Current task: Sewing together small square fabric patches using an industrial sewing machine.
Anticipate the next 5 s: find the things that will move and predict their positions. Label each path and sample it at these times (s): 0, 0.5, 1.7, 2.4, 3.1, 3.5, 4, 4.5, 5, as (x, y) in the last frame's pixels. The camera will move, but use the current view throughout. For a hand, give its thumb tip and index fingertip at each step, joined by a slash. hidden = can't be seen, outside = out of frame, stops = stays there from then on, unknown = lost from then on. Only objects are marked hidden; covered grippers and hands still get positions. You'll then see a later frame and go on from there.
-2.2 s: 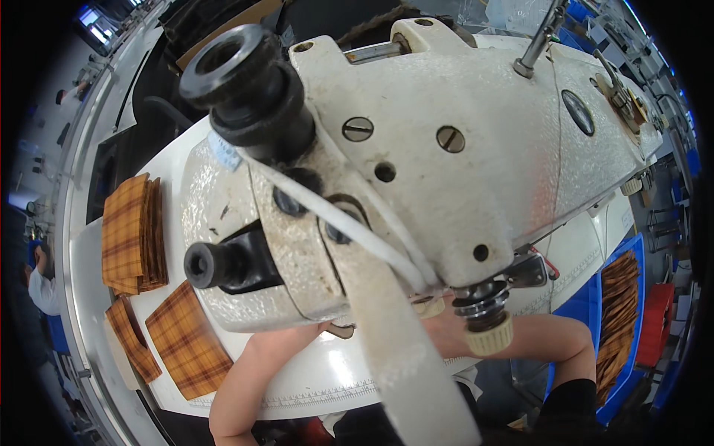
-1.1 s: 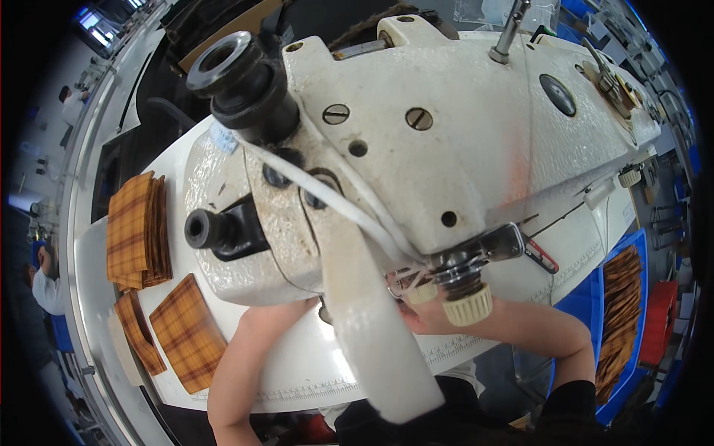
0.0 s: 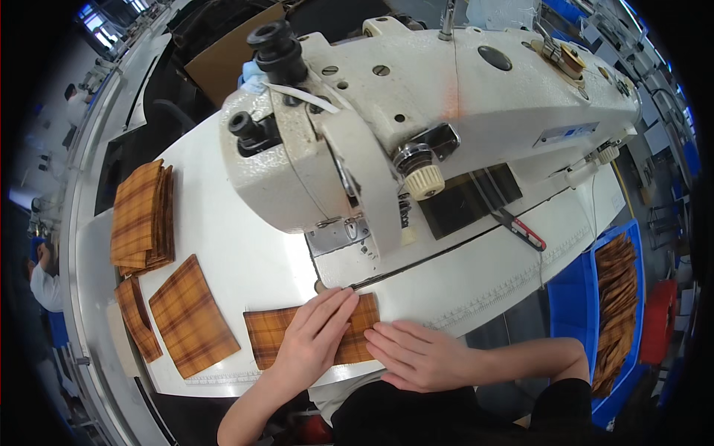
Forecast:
orange plaid fabric patch: (312, 332) (313, 346) (266, 299) (254, 306) (253, 306) (214, 304) (174, 301) (144, 297) (131, 326)
left hand: (338, 325)/(346, 296) (330, 339)/(353, 317) (333, 285)/(345, 262) (324, 263)/(330, 249) (328, 301)/(352, 281) (308, 278)/(315, 264) (288, 243)/(289, 223) (119, 305)/(123, 307) (218, 350)/(215, 340)
right hand: (384, 374)/(371, 344) (378, 365)/(370, 330) (374, 306)/(381, 277) (374, 288)/(397, 268) (398, 293)/(395, 282) (389, 269)/(391, 258) (392, 261)/(394, 249) (405, 246)/(388, 238) (364, 317)/(335, 312)

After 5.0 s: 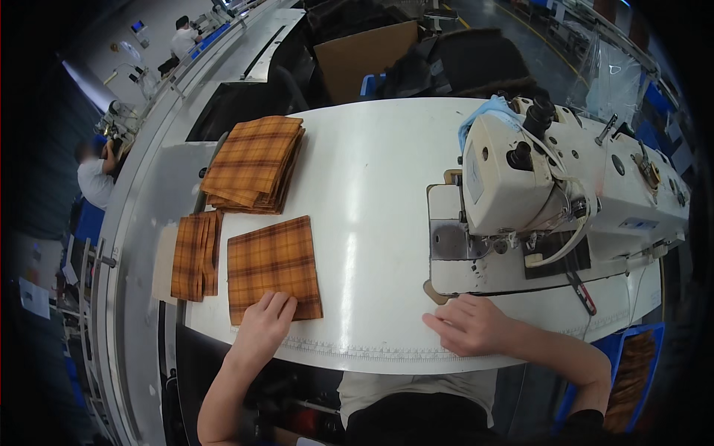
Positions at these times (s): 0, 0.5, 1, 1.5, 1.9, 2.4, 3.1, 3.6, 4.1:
orange plaid fabric patch: (273, 269) (228, 253) (368, 314) (415, 324) (420, 324) (429, 321) (431, 323) (424, 316) (385, 266)
left hand: (287, 313)/(290, 302) (183, 262)/(196, 251) (375, 355)/(373, 345) (336, 345)/(342, 331) (411, 327)/(401, 314) (411, 316)/(407, 308) (413, 319)/(405, 311) (419, 323)/(428, 312) (420, 296)/(428, 275)
right hand: (445, 326)/(428, 313) (324, 337)/(307, 305) (406, 379)/(394, 353) (450, 352)/(451, 323) (443, 353)/(445, 329) (418, 382)/(428, 349) (422, 385)/(434, 353) (425, 385)/(436, 351) (448, 329)/(460, 290)

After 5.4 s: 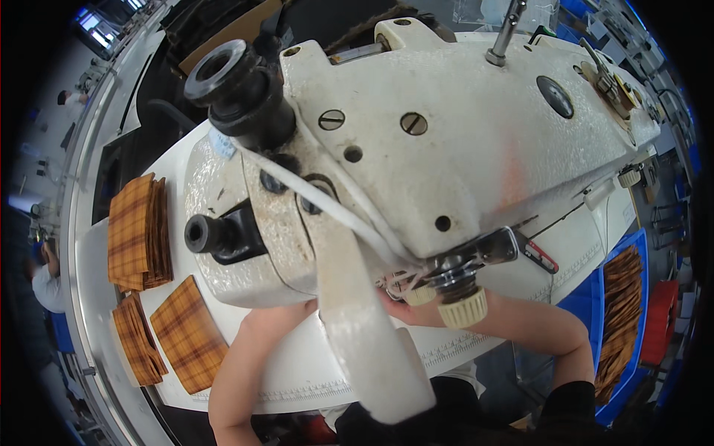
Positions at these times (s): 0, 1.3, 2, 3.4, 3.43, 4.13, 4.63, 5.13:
orange plaid fabric patch: hidden (319, 328) (269, 328) (259, 319) (259, 321) (256, 319) (256, 314) (263, 321)
left hand: (321, 286)/(326, 269) (331, 321)/(341, 294) (321, 317)/(348, 285) (337, 301)/(344, 280) (337, 298)/(342, 279) (329, 303)/(331, 286) (314, 315)/(323, 297) (328, 322)/(340, 307)
right hand: (383, 302)/(392, 278) (386, 345)/(366, 316) (389, 329)/(365, 300) (382, 307)/(398, 293) (383, 306)/(403, 294) (394, 302)/(410, 291) (396, 315)/(384, 302) (394, 317)/(404, 308)

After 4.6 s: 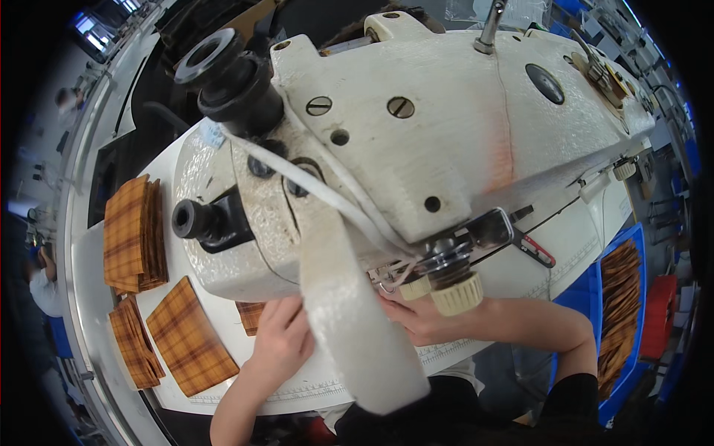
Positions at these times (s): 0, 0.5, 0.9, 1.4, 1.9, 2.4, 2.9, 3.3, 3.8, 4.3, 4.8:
orange plaid fabric patch: (253, 314) (260, 322) (266, 304) (275, 279) (132, 345) stops
orange plaid fabric patch: (190, 337) (190, 337) (190, 337) (190, 337) (190, 337) (191, 332) (202, 330) (104, 363) (322, 347) (314, 348) (317, 354)
left hand: (311, 314)/(319, 295) (325, 322)/(336, 306) (308, 291)/(317, 264) (257, 234)/(255, 214) (110, 355)/(100, 351) (217, 363)/(208, 350) (191, 348)/(193, 345) (111, 389)/(103, 373) (331, 407)/(330, 381) (274, 364)/(254, 369) (325, 331)/(320, 327)
right hand: (393, 313)/(380, 300) (391, 315)/(401, 306) (390, 288)/(391, 279) (391, 285)/(390, 283) (402, 280)/(378, 271) (305, 360)/(277, 352) (260, 375)/(225, 361) (255, 384)/(225, 364) (400, 380)/(376, 368) (365, 355)/(364, 340) (372, 391)/(360, 361)

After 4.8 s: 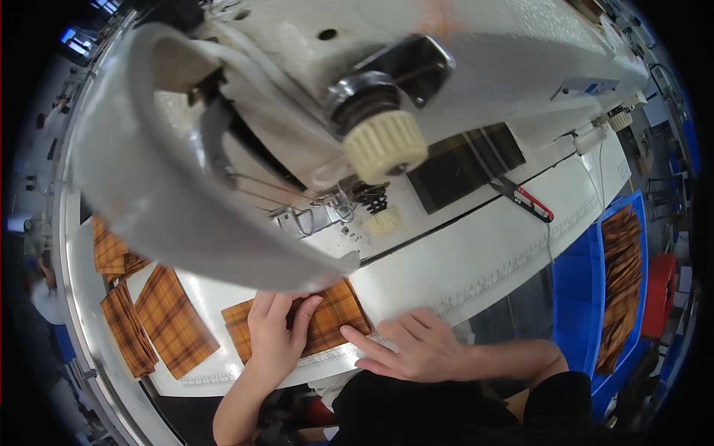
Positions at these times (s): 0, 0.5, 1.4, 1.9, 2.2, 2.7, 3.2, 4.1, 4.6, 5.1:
orange plaid fabric patch: (301, 324) (304, 317) (296, 320) (239, 283) (227, 291) (224, 288) (231, 277) (243, 260) (284, 303) (226, 311)
left hand: (308, 299)/(301, 295) (307, 299)/(298, 299) (313, 295)/(304, 293) (322, 267)/(321, 241) (313, 266)/(311, 249) (313, 256)/(312, 244) (301, 250)/(313, 233) (243, 261)/(234, 241) (316, 281)/(320, 251) (313, 296)/(335, 266)
right hand: (361, 363)/(345, 330) (364, 363)/(353, 329) (366, 362)/(359, 327) (363, 314)/(357, 267) (353, 303)/(347, 252) (358, 287)/(372, 255) (366, 266)/(377, 239) (362, 302)/(346, 274) (367, 341)/(348, 308) (369, 317)/(362, 290)

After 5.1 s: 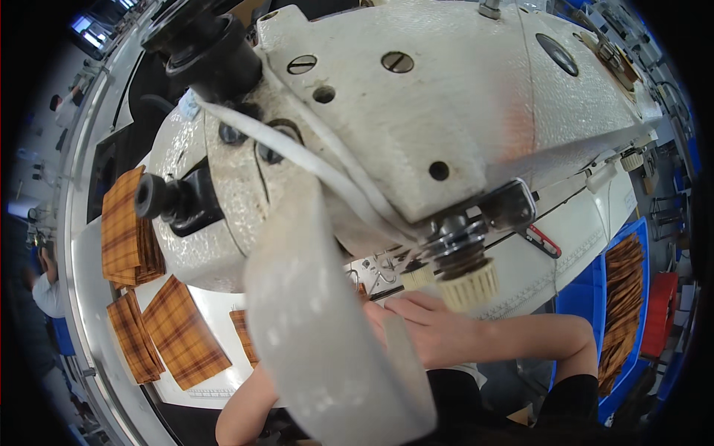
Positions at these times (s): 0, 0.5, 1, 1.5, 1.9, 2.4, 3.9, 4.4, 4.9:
orange plaid fabric patch: (244, 332) (265, 326) (255, 311) (314, 314) (360, 286) (354, 285) (241, 283) (221, 248) (122, 351)
left hand: (328, 320)/(352, 293) (340, 330)/(350, 289) (324, 296)/(331, 281) (316, 275)/(333, 256) (312, 276)/(327, 262) (317, 279)/(326, 266) (309, 276)/(313, 256) (198, 248)/(196, 251) (212, 354)/(200, 342)
right hand: (382, 342)/(378, 318) (378, 339)/(375, 297) (370, 306)/(396, 286) (374, 301)/(405, 287) (377, 294)/(406, 282) (379, 287)/(401, 274) (393, 273)/(396, 261) (418, 267)/(412, 260) (375, 326)/(347, 323)

